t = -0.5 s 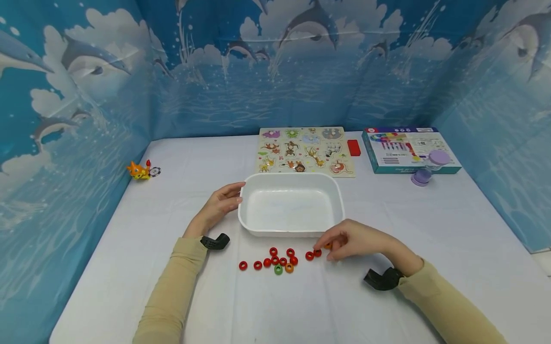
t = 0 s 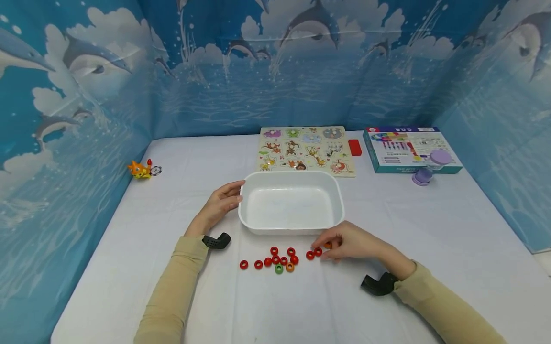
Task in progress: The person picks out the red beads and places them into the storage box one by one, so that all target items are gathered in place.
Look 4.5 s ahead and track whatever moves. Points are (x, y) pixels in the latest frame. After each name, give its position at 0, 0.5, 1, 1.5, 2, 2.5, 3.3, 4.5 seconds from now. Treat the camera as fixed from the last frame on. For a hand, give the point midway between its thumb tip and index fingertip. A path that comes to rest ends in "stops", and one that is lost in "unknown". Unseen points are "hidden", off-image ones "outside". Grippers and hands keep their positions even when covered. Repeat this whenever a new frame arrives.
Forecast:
red bead: (318, 252) (318, 251) (308, 227) (255, 190) (256, 197) stops
red bead: (310, 255) (310, 255) (310, 255) (310, 255) (310, 255) (310, 255) (310, 255) (280, 188)
right hand: (325, 253) (324, 253) (314, 227) (262, 188) (263, 195) (286, 190) (318, 257) (287, 190)

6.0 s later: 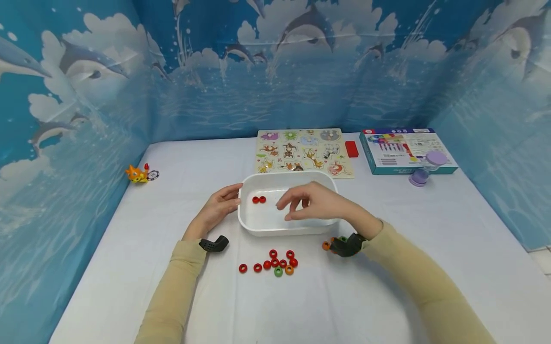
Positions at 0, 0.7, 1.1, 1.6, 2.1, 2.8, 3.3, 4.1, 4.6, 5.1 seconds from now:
red bead: (294, 263) (294, 263) (295, 263) (289, 228) (268, 189) (269, 198) stops
red bead: (290, 254) (290, 254) (290, 254) (290, 254) (290, 254) (290, 254) (290, 254) (290, 254) (290, 254) (291, 217)
right hand: (291, 214) (304, 264) (301, 265) (295, 232) (277, 189) (277, 189) (299, 212) (295, 256) (295, 256) (295, 221)

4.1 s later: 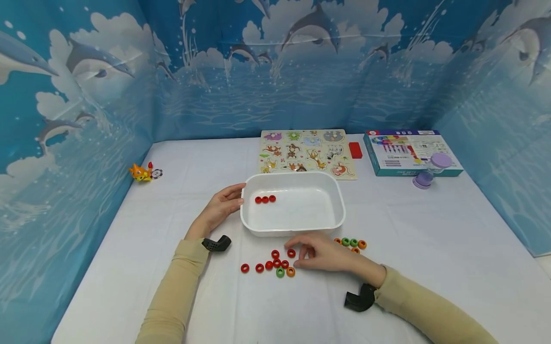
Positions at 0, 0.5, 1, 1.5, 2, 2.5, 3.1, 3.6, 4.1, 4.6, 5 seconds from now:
red bead: (291, 253) (293, 255) (294, 218) (277, 189) (278, 196) stops
red bead: (285, 265) (285, 265) (285, 265) (285, 265) (285, 265) (285, 265) (285, 265) (285, 264) (287, 259) (287, 190) (281, 188)
right hand: (298, 256) (297, 257) (298, 222) (285, 188) (285, 196) (292, 190) (290, 260) (290, 265) (293, 258) (294, 192) (289, 186)

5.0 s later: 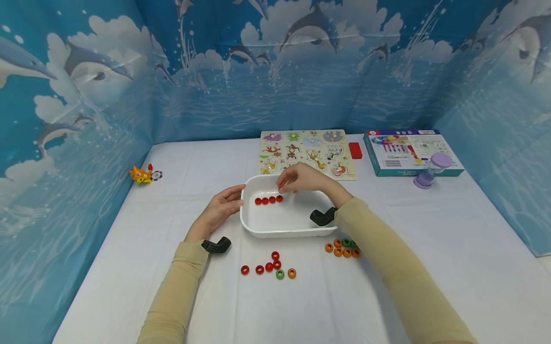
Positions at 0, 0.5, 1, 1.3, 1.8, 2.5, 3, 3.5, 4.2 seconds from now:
red bead: (281, 189) (284, 196) (287, 200) stops
red bead: (275, 255) (275, 255) (275, 255) (275, 255) (275, 255) (276, 256) (273, 229) (257, 207) (260, 213)
right hand: (288, 187) (291, 197) (292, 205) (289, 245) (282, 252) (284, 257) (281, 230) (265, 206) (270, 207)

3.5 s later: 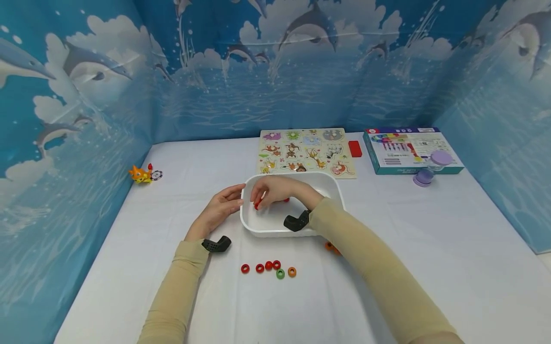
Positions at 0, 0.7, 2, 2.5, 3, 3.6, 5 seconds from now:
red bead: (276, 265) (276, 265) (282, 260) (265, 199) (266, 210) stops
red bead: (269, 266) (269, 266) (269, 266) (269, 266) (269, 266) (269, 266) (271, 243)
right hand: (265, 205) (269, 206) (287, 261) (274, 199) (272, 208) (277, 209) (278, 245)

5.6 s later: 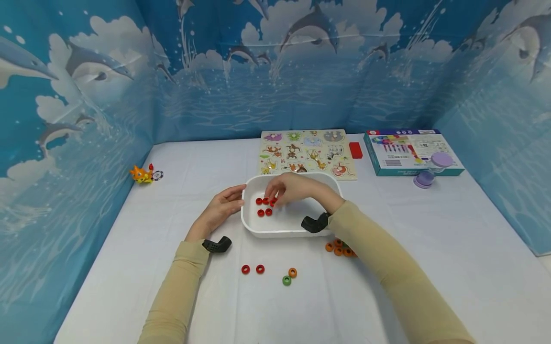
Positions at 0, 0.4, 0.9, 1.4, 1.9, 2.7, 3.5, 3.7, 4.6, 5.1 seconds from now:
red bead: (260, 269) (260, 269) (260, 269) (260, 269) (262, 269) (279, 199) (283, 211) stops
red bead: (245, 269) (245, 269) (245, 269) (245, 269) (245, 269) (245, 269) (245, 269) (245, 269) (245, 269) (257, 264)
right hand: (279, 202) (281, 209) (277, 205) (268, 271) (268, 271) (287, 197) (287, 199) (281, 199) (251, 271) (263, 265)

